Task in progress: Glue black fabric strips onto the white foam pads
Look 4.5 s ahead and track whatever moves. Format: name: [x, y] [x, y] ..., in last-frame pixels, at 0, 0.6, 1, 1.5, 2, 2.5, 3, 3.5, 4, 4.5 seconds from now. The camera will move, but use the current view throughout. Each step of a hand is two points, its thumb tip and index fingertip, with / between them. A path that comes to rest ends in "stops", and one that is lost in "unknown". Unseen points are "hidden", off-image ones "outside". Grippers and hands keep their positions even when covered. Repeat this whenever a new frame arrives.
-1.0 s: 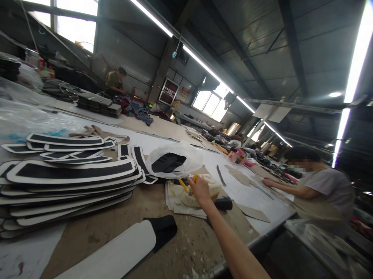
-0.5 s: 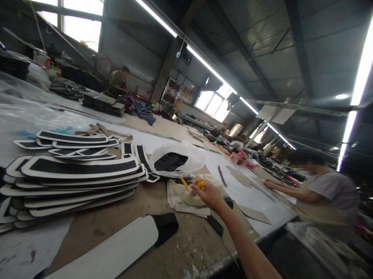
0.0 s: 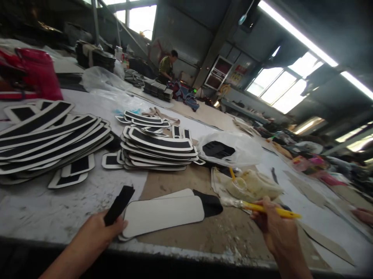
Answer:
yellow-handled glue brush: [261, 208] [167, 216] [185, 217] [213, 213] [222, 221] [125, 264] [147, 270] [169, 222] [137, 210] [153, 216]
white foam pad: [163, 215] [157, 218] [157, 219] [158, 219] [155, 221] [150, 223] [150, 223] [150, 223] [150, 223] [150, 216]
bundle of black fabric strips: [118, 206] [111, 205] [111, 206] [112, 207] [103, 225] [87, 259] [105, 264] outside [90, 218] [101, 210]
black fabric strip: hidden hidden hidden hidden hidden hidden [135, 256] [168, 243] [153, 232] [153, 227]
right hand: [260, 195]/[255, 201] [169, 205]/[165, 212] [186, 207]/[184, 214] [213, 207]/[212, 211] [222, 212]/[216, 218] [84, 260]/[111, 254] [148, 229]/[149, 238] [159, 223]/[167, 233] [131, 217]/[134, 224] [150, 225]/[155, 224]

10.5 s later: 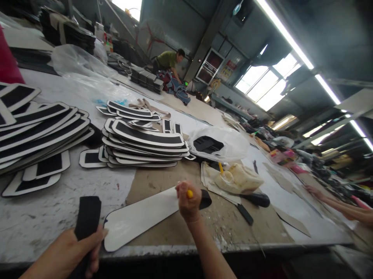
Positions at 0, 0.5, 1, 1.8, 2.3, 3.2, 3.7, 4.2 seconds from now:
yellow-handled glue brush: [189, 194] [204, 187] [201, 193] [128, 207] [161, 205] [189, 238] [134, 261] [131, 247]
white foam pad: [146, 216] [142, 217] [138, 218] [143, 216] [140, 218] [144, 215] stops
bundle of black fabric strips: [87, 221] [81, 217] [75, 214] [73, 213] [77, 214] [76, 250] hidden hidden
black fabric strip: [205, 199] [199, 198] [197, 197] [140, 229] [145, 220] [114, 271] outside outside
right hand: [182, 185]/[176, 194] [189, 180]/[184, 189] [204, 193]/[199, 193] [120, 221]/[129, 222] [154, 219]/[161, 218] [129, 277]/outside [107, 268]/outside [92, 274]/[114, 275]

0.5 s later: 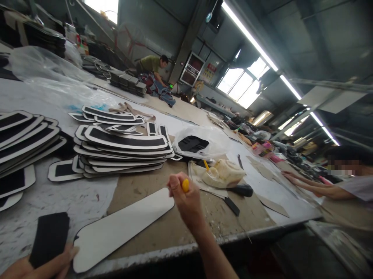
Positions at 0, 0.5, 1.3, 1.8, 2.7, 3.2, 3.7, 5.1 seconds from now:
yellow-handled glue brush: [185, 185] [188, 192] [109, 218] [145, 210] [165, 238] [112, 275] [105, 260] [110, 216]
bundle of black fabric strips: [49, 238] [42, 236] [38, 235] [43, 236] [37, 277] hidden hidden [33, 245]
black fabric strip: [181, 197] [184, 197] [122, 239] [127, 229] outside outside outside [117, 239]
right hand: [170, 180]/[166, 190] [191, 192]/[186, 192] [99, 235]/[109, 234] [137, 226]/[145, 224] outside outside outside [103, 230]/[112, 228]

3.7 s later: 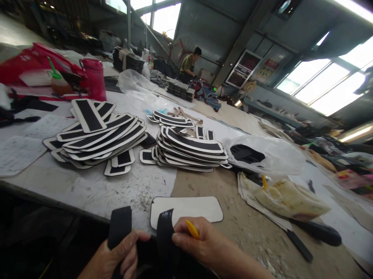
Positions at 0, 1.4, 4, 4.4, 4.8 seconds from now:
yellow-handled glue brush: [194, 231] [179, 199] [217, 204] [232, 206] [242, 215]
white foam pad: [186, 211] [186, 211] [171, 217] [179, 214] [188, 215]
black fabric strip: [166, 248] [187, 220] [178, 214] [184, 213] [190, 216]
right hand: [171, 241]/[183, 248] [175, 208]/[182, 209] [213, 208]/[215, 210] [228, 203]/[227, 212] [226, 207]/[230, 217]

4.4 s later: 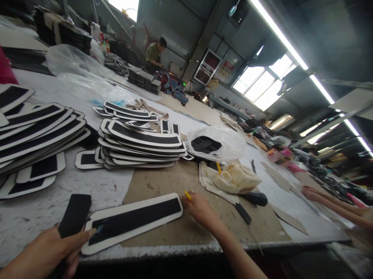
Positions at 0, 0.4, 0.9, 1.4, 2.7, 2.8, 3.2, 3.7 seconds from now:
yellow-handled glue brush: [189, 198] [193, 207] [183, 236] [178, 244] stops
white foam pad: [133, 222] [135, 225] [114, 241] [96, 253] [98, 253] [103, 250] [107, 254] [109, 244]
bundle of black fabric strips: [74, 217] [46, 232] [10, 245] outside outside outside outside outside
black fabric strip: [135, 220] [136, 225] [114, 240] [97, 251] [99, 252] [103, 249] [107, 254] [109, 244]
left hand: [102, 224]/[67, 261] [71, 232]/outside unknown
right hand: [186, 196]/[186, 205] [178, 203]/[184, 210] [168, 221]/[168, 224] [161, 231]/[159, 230] [162, 232]/[163, 242] unknown

